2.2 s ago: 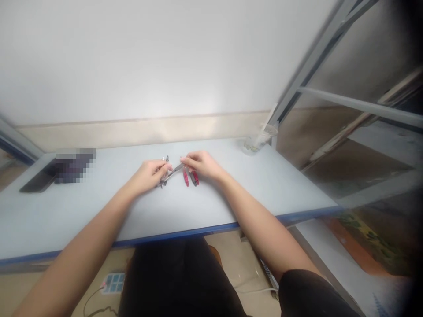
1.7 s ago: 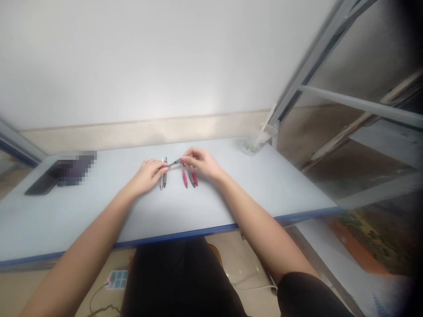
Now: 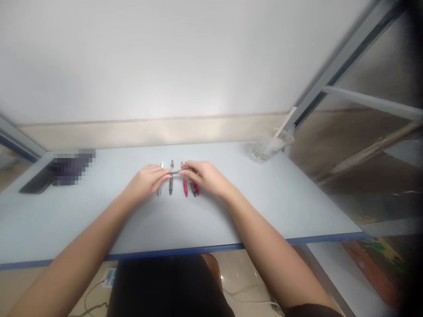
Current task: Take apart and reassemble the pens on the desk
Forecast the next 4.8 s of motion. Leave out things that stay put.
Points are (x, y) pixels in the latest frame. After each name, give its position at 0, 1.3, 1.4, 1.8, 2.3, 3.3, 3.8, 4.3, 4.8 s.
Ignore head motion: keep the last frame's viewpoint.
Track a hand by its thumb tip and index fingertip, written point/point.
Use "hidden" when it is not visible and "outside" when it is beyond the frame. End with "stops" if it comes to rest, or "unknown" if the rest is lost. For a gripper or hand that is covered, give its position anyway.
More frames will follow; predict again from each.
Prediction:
gray retractable pen: (175, 173) (176, 191) (176, 191) (173, 191) (174, 173) (179, 180) (178, 176) (177, 181) (177, 181)
gray retractable pen: (171, 179) (171, 179) (171, 179) (171, 179) (171, 179) (159, 173) (152, 156) (153, 156) (154, 160)
left hand: (170, 177)/(172, 177) (175, 180)/(180, 179) (174, 179)/(180, 179) (175, 178)/(180, 177) (168, 177)/(169, 175) (164, 174)/(159, 180) (158, 156)/(155, 163) (164, 162)/(161, 157) (166, 164)/(161, 160)
right hand: (180, 173)/(185, 178) (173, 168)/(171, 163) (174, 168)/(172, 162) (172, 166)/(178, 159) (171, 150)/(180, 150) (174, 155)/(183, 153) (176, 152)/(184, 152) (169, 160)/(178, 157) (169, 158)/(178, 159)

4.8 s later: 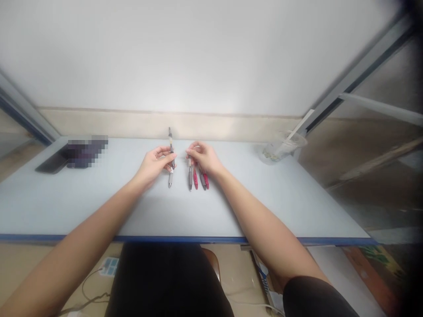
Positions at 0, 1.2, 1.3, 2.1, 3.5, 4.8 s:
gray retractable pen: (190, 172) (188, 172) (192, 174) (196, 179) stops
gray retractable pen: (172, 148) (170, 153) (171, 154) (165, 151) (182, 168) (192, 152)
left hand: (180, 155)/(174, 151) (177, 156)/(169, 147) (178, 157)/(170, 149) (175, 150)/(168, 153) (178, 164)/(168, 176) (182, 160)/(179, 166)
right hand: (183, 150)/(190, 152) (184, 153)/(189, 150) (185, 154)/(189, 150) (175, 162)/(181, 164) (183, 167)/(192, 167) (200, 137)/(203, 136)

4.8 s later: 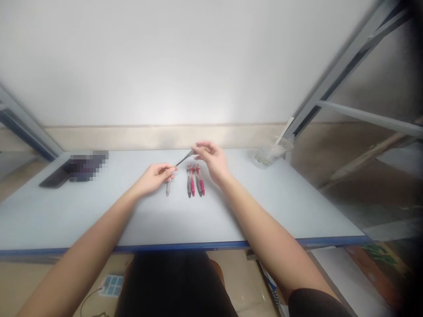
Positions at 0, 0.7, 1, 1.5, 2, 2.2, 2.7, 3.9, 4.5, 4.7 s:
gray retractable pen: (181, 161) (181, 161) (181, 165) (180, 168) (176, 171) (178, 169) (178, 171) (177, 180) (182, 178) (182, 177)
left hand: (178, 168)/(176, 174) (177, 168)/(170, 180) (178, 170)/(173, 179) (178, 170)/(174, 182) (176, 173)/(176, 172) (175, 173)/(177, 173) (176, 174)/(178, 175) (177, 173)/(182, 173) (172, 172)/(169, 172) (173, 178)/(166, 172)
right hand: (193, 147)/(197, 145) (190, 151)/(193, 150) (186, 160)/(191, 160) (186, 167)/(190, 165) unknown

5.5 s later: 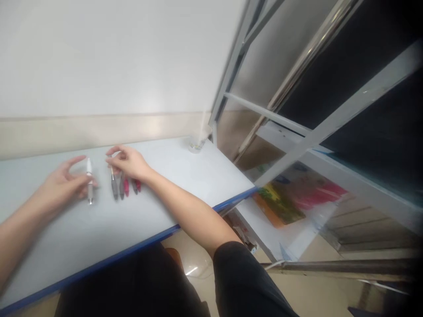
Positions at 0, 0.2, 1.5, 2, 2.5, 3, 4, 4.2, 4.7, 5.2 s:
white pen: hidden hidden (85, 182) (86, 182) (81, 184) (72, 190) (80, 184) (75, 176) (72, 164) (92, 167)
right hand: (99, 160)/(107, 157) (103, 159)/(108, 156) (106, 158)/(108, 155) (105, 158)/(108, 155) (101, 159)/(103, 156) (109, 151)/(116, 149) (115, 169)/(114, 165) (105, 165)/(111, 167) (90, 160)/(113, 175) (102, 152)/(125, 171)

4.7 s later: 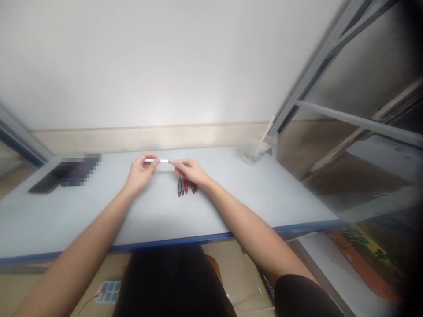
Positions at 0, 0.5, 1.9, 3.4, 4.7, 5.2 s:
white pen: (162, 161) (171, 165) (174, 163) (167, 166) (165, 165) (164, 163)
left hand: (161, 158)/(156, 160) (165, 167)/(166, 170) (167, 166)/(168, 177) (170, 169)/(168, 165) (166, 167)/(165, 164) (160, 154)/(155, 152)
right hand: (169, 160)/(180, 174) (176, 155)/(189, 173) (178, 164)/(179, 161) (176, 162)/(183, 168) (176, 164)/(191, 173) (170, 171)/(182, 176)

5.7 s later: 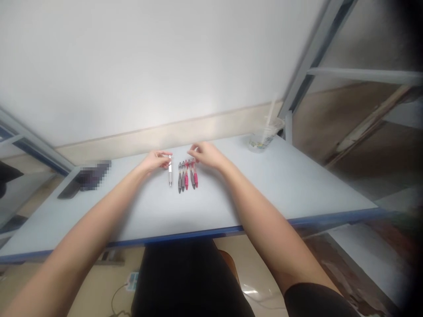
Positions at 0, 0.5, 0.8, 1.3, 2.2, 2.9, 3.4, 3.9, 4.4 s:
white pen: (171, 170) (174, 175) (174, 176) (172, 177) (173, 179) hidden hidden hidden (163, 169)
red retractable pen: (196, 175) (196, 175) (193, 175) (187, 176) (185, 174) (184, 166) (183, 161) (176, 152) (170, 157)
left hand: (175, 163)/(173, 157) (180, 164)/(176, 161) (181, 165)/(177, 162) (179, 164)/(175, 163) (177, 165)/(177, 167) (177, 171)/(181, 164) (183, 178)/(184, 170) (183, 181)/(179, 178) (170, 166)/(164, 160)
right hand: (189, 154)/(190, 156) (195, 174)/(203, 179) (194, 180)/(197, 184) (187, 182)/(190, 186) (183, 180)/(189, 183) unknown

